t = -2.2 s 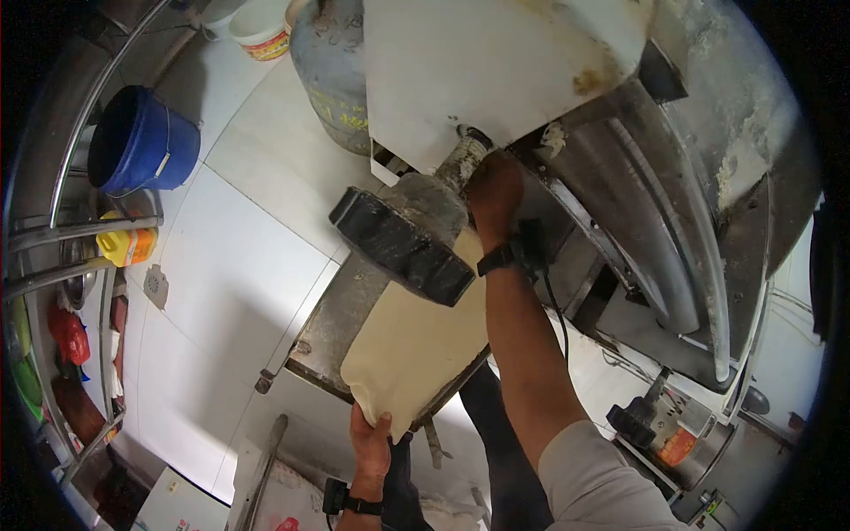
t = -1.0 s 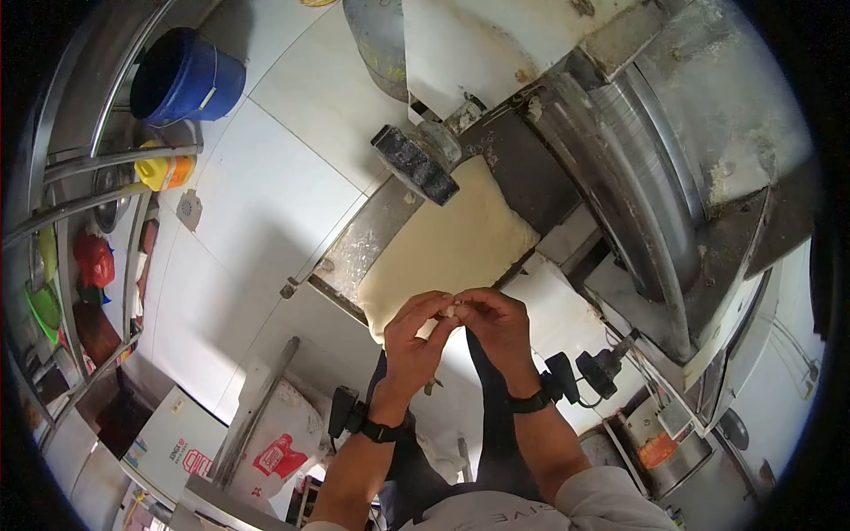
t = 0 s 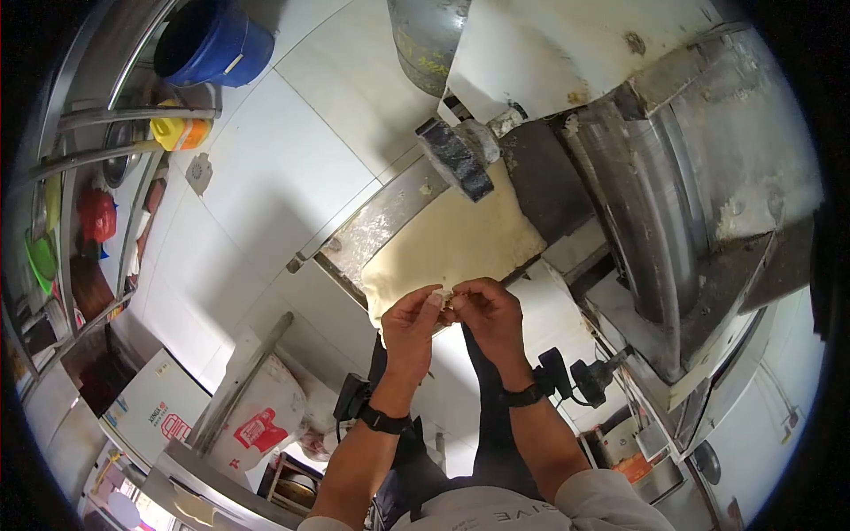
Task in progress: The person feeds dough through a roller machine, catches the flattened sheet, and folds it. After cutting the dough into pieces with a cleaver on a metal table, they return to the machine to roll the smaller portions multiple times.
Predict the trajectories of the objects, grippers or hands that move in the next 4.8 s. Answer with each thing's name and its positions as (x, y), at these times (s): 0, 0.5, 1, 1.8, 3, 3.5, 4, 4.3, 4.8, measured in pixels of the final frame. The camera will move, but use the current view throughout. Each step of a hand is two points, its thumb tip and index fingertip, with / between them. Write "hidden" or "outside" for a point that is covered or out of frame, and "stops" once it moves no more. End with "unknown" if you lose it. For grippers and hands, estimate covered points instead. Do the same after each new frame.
pale dough sheet: (452, 243) (452, 243) (452, 243) (452, 243) (452, 243) (452, 243) (456, 255) (446, 256) (447, 261)
left hand: (438, 296)/(442, 288) (438, 301)/(441, 295) (450, 322)/(449, 304) (381, 373)/(380, 363) (340, 429)/(342, 423) (319, 416)/(324, 406) (341, 341)/(344, 329) (387, 309)/(365, 293) (386, 313)/(375, 306)
right hand: (455, 301)/(457, 292) (453, 302)/(454, 296) (470, 275)/(462, 284) (396, 278)/(398, 275) (228, 183)/(223, 195) (208, 183)/(214, 163) (489, 234)/(510, 216) (482, 206)/(508, 199) (508, 207)/(531, 199)

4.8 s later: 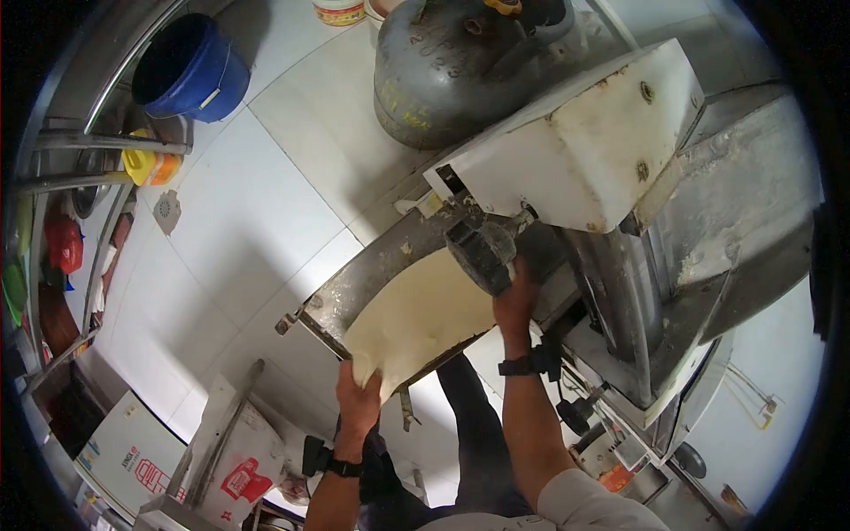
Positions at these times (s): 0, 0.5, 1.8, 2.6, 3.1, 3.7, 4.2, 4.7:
pale dough sheet: (425, 312) (397, 278) (432, 301) (442, 297) (432, 297) (435, 298) (438, 298) (446, 297)
left hand: (378, 370)/(366, 363) (355, 325)/(349, 314) (376, 373)/(368, 350) (388, 372)/(380, 353) (392, 369)/(379, 349) (392, 368)/(375, 347) (385, 368)/(358, 348) (386, 361)/(375, 354)
right hand: (489, 266)/(508, 256) (443, 224)/(460, 200) (494, 251)/(511, 232) (448, 341)/(448, 344) (482, 244)/(506, 231) (501, 224)/(505, 230) (480, 261)/(498, 247) (473, 259)/(508, 242)

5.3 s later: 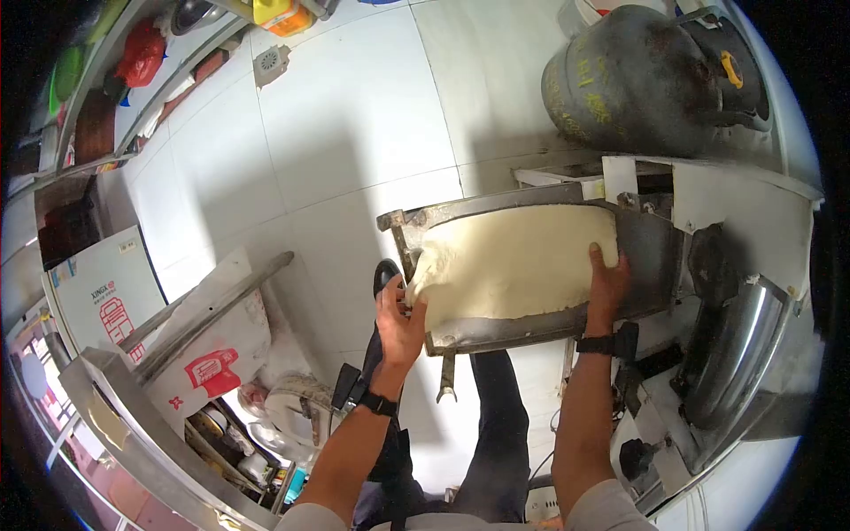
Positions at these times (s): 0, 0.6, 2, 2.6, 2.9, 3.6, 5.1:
pale dough sheet: (515, 262) (517, 259) (515, 261) (512, 260) (522, 256) (524, 291) hidden
left hand: (422, 299)/(406, 279) (420, 265)/(418, 265) (421, 271)/(426, 255) (423, 277)/(412, 241) (432, 280)/(423, 261) (454, 329)/(449, 300) (779, 395)/(790, 389)
right hand: (594, 244)/(610, 244) (588, 246)/(600, 251) (523, 336)/(533, 334) (560, 283)/(561, 276) (584, 281)/(598, 271) (575, 305)/(592, 288) unknown

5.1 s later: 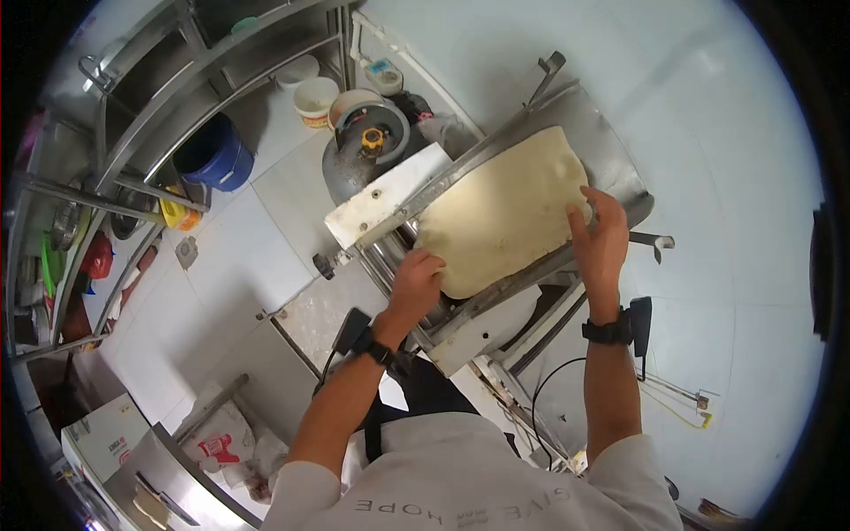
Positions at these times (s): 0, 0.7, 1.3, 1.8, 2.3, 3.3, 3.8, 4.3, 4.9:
pale dough sheet: (502, 212) (485, 217) (473, 224) (465, 235) (435, 251) (363, 305) (340, 334) (323, 363) (306, 384)
left hand: (438, 276)/(441, 267) (350, 289)/(369, 288) (404, 284)/(411, 281) (388, 295)/(386, 285) (359, 311)/(357, 298) (303, 355)/(296, 337) (264, 387)/(260, 367) (230, 424)/(225, 398) (186, 478)/(186, 449)
right hand: (574, 209)/(588, 191) (519, 243)/(525, 247) (514, 243)/(519, 244) (451, 295)/(453, 293) (453, 284)/(453, 280) (421, 358)/(426, 355) (384, 411)/(389, 408) (387, 407)/(386, 409) (384, 356)/(371, 356)

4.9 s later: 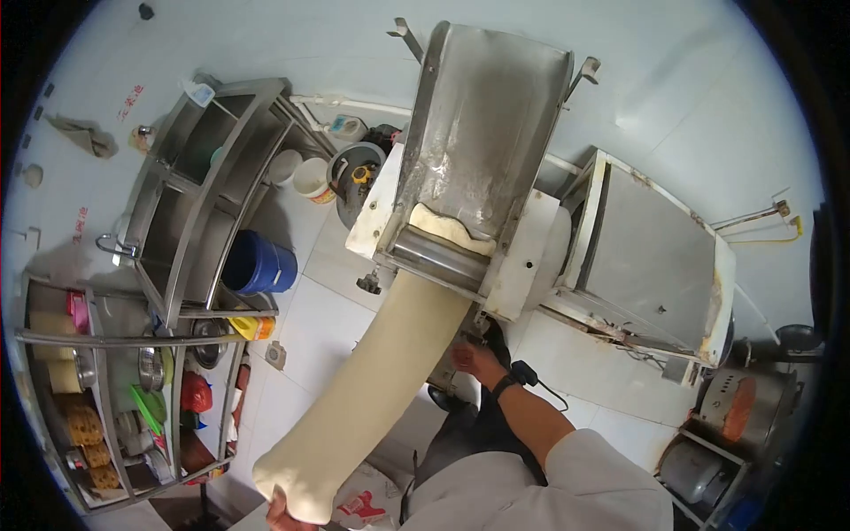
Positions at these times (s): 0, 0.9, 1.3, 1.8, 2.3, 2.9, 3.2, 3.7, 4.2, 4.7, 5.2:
pale dough sheet: (379, 378) (352, 392) (339, 399) (303, 438) (350, 387) (462, 150) (474, 158) (468, 173) (475, 176) (475, 192) (481, 212)

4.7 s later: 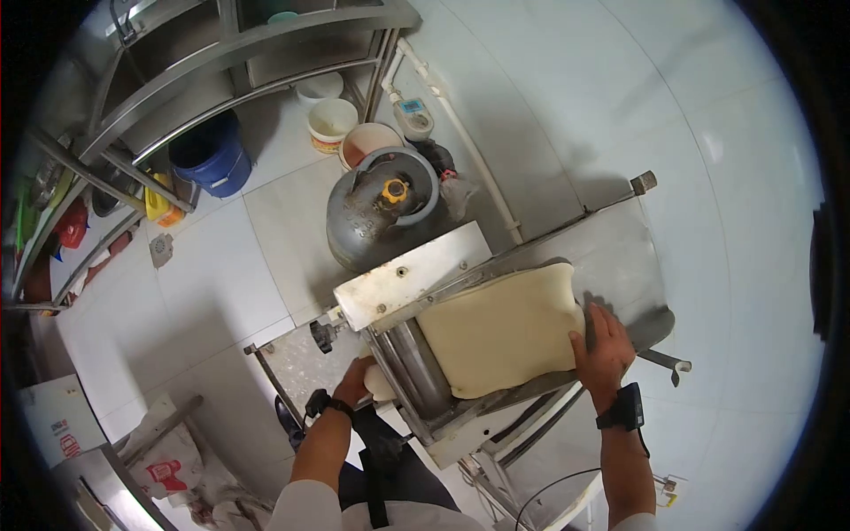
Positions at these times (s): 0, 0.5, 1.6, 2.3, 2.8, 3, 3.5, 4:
pale dough sheet: (494, 332) (472, 337) (353, 392) (328, 409) (306, 427) (300, 436) (273, 458) (262, 437)
left hand: (376, 365)/(382, 357) (347, 382)/(357, 371) (291, 446)/(290, 415) (240, 491)/(234, 451) (206, 520)/(200, 477) outside/(185, 489) outside/(145, 509) outside/(105, 499)
right hand: (575, 336)/(598, 305) (579, 335)/(599, 311) (585, 336)/(605, 317) (588, 335)/(608, 313) (590, 333)/(609, 314) (590, 333)/(610, 314) (357, 478)/(351, 469) (384, 379)/(375, 370)

